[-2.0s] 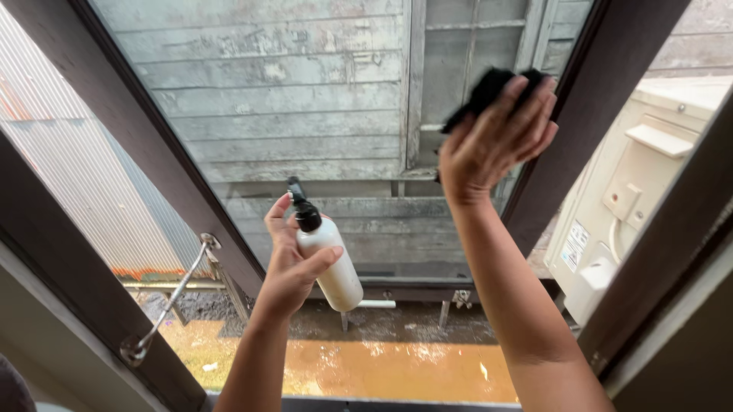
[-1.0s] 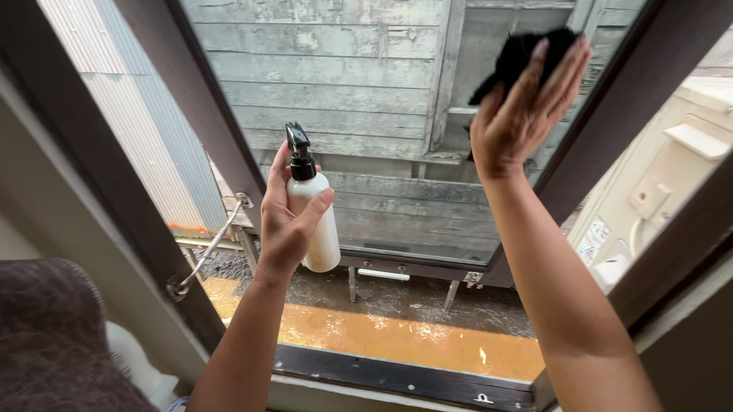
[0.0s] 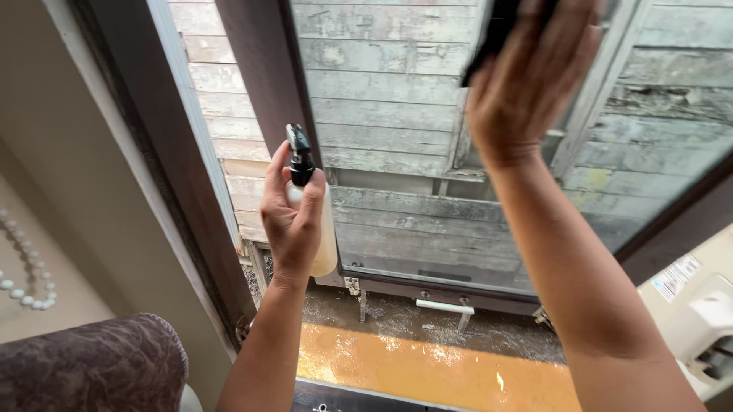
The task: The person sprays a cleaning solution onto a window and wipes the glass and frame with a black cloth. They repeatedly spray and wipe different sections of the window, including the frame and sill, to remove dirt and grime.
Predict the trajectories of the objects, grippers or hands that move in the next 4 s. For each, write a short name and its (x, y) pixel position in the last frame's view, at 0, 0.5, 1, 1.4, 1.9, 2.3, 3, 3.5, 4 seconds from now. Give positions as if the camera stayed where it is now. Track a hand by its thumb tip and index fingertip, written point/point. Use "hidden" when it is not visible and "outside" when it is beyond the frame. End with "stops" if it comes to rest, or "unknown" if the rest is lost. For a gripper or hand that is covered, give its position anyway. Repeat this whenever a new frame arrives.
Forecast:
white spray bottle with black nozzle: (313, 213) (302, 218) (289, 226) (323, 239) (363, 221) (389, 174) (355, 155) (283, 156) (298, 166)
black cloth: (510, 32) (373, 181) (429, 118) (380, 192) (534, 172) (608, 31) (608, 42) (397, 43) (363, 138)
left hand: (318, 174)/(290, 143) (307, 181)/(287, 152) (295, 185)/(267, 156) (332, 204)/(304, 173) (376, 185)/(347, 147) (404, 132)/(374, 94) (365, 112)/(336, 75) (284, 109)/(247, 82) (302, 125)/(268, 98)
right hand: (503, 62)/(533, 7) (358, 186)/(337, 164) (406, 135)/(407, 99) (356, 202)/(338, 182) (515, 172)/(531, 151) (629, 23)/outside (591, 75)/(628, 12) (384, 45)/outside (336, 150)/(316, 125)

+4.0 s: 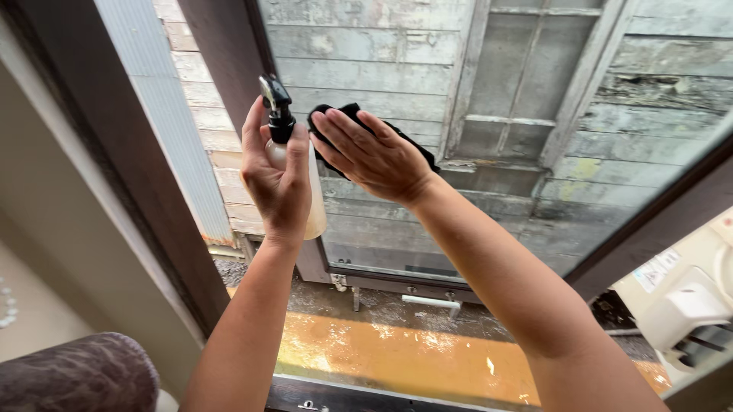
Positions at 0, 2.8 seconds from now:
white spray bottle with black nozzle: (295, 172) (267, 136)
black cloth: (364, 141) (339, 16)
left hand: (300, 129)/(263, 99) (264, 76)/(214, 40)
right hand: (335, 153)/(315, 128) (300, 22)/outside

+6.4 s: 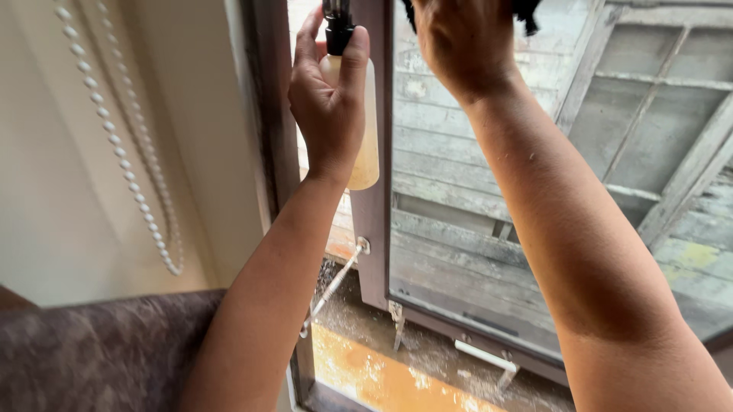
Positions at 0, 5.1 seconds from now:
white spray bottle with black nozzle: (350, 101) (382, 93)
left hand: (360, 38)/(332, 11) (410, 7)/outside

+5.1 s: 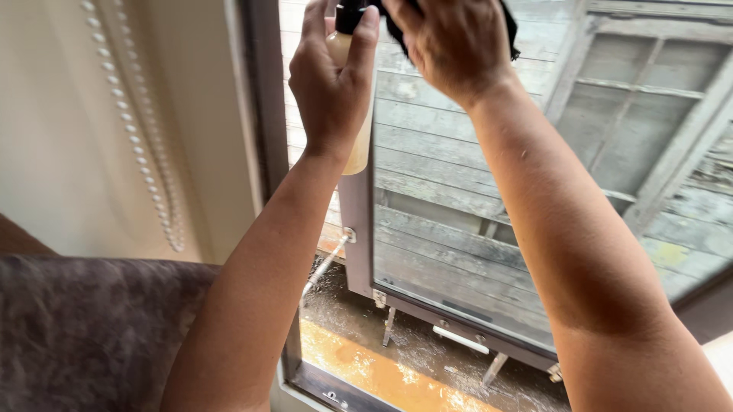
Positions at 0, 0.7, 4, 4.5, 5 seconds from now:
white spray bottle with black nozzle: (349, 87) (497, 121) (320, 88) (314, 124) (327, 146)
black cloth: (452, 23) outside hidden hidden hidden
left hand: (370, 16)/outside (545, 63)/(513, 21) (323, 22)/outside (322, 66)/(295, 43) (337, 98)/(310, 73)
right hand: (417, 36)/(408, 9) (703, 86)/outside unknown

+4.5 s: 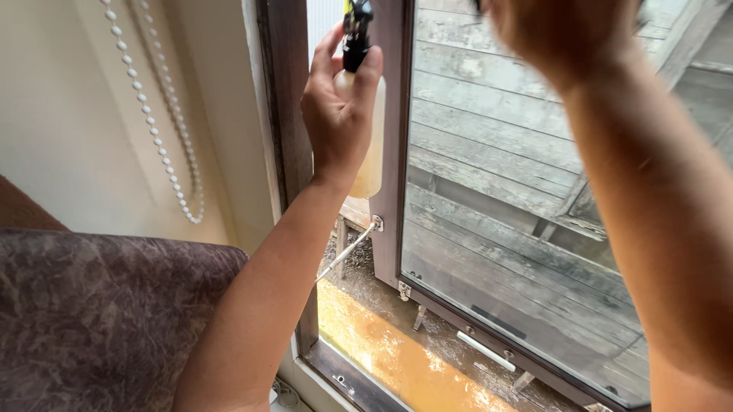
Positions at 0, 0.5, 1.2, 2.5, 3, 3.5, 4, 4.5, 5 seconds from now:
white spray bottle with black nozzle: (361, 117) (372, 140) (383, 223) (376, 301) (376, 306) (387, 304) (361, 292) (351, 291) (353, 291)
black cloth: hidden hidden (443, 158) (433, 260) (429, 272) (434, 275) (407, 247) (386, 260) (394, 270)
left hand: (375, 56)/(350, 25) (388, 91)/(363, 59) (394, 190)/(374, 167) (382, 273)/(370, 258) (383, 275)/(373, 259) (398, 274)/(400, 269) (362, 262)/(365, 254) (356, 262)/(354, 252) (358, 262)/(358, 252)

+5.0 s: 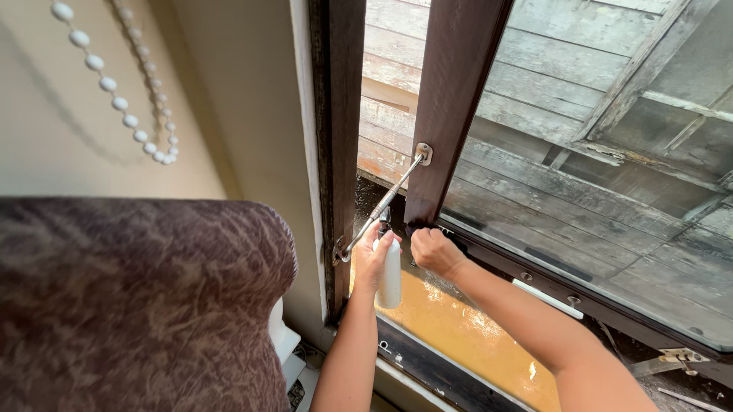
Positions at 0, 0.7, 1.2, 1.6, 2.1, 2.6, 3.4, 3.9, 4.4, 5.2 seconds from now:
white spray bottle with black nozzle: (388, 264) (385, 261) (389, 259) (388, 258) (387, 258) (387, 260) (383, 261) (404, 248) (387, 270) (385, 269)
black cloth: (433, 237) (440, 235) (440, 233) (433, 209) (443, 203) (449, 210) (439, 210) (446, 205) (435, 207) (449, 199)
left hand: (391, 233)/(385, 219) (388, 229)/(384, 220) (392, 228)/(391, 226) (387, 227)/(380, 212) (389, 228)/(383, 222) (391, 229)/(381, 212) (390, 232)/(374, 210) (420, 215)/(409, 196) (396, 237)/(389, 216) (403, 259)/(385, 216)
right hand: (420, 244)/(425, 244) (421, 236)/(427, 238) (422, 233)/(428, 234) (409, 208)/(411, 203) (423, 204)/(428, 206) (424, 218)/(431, 221) (421, 217)/(419, 209) (430, 214)/(431, 208) (411, 209)/(412, 198) (424, 204)/(423, 198)

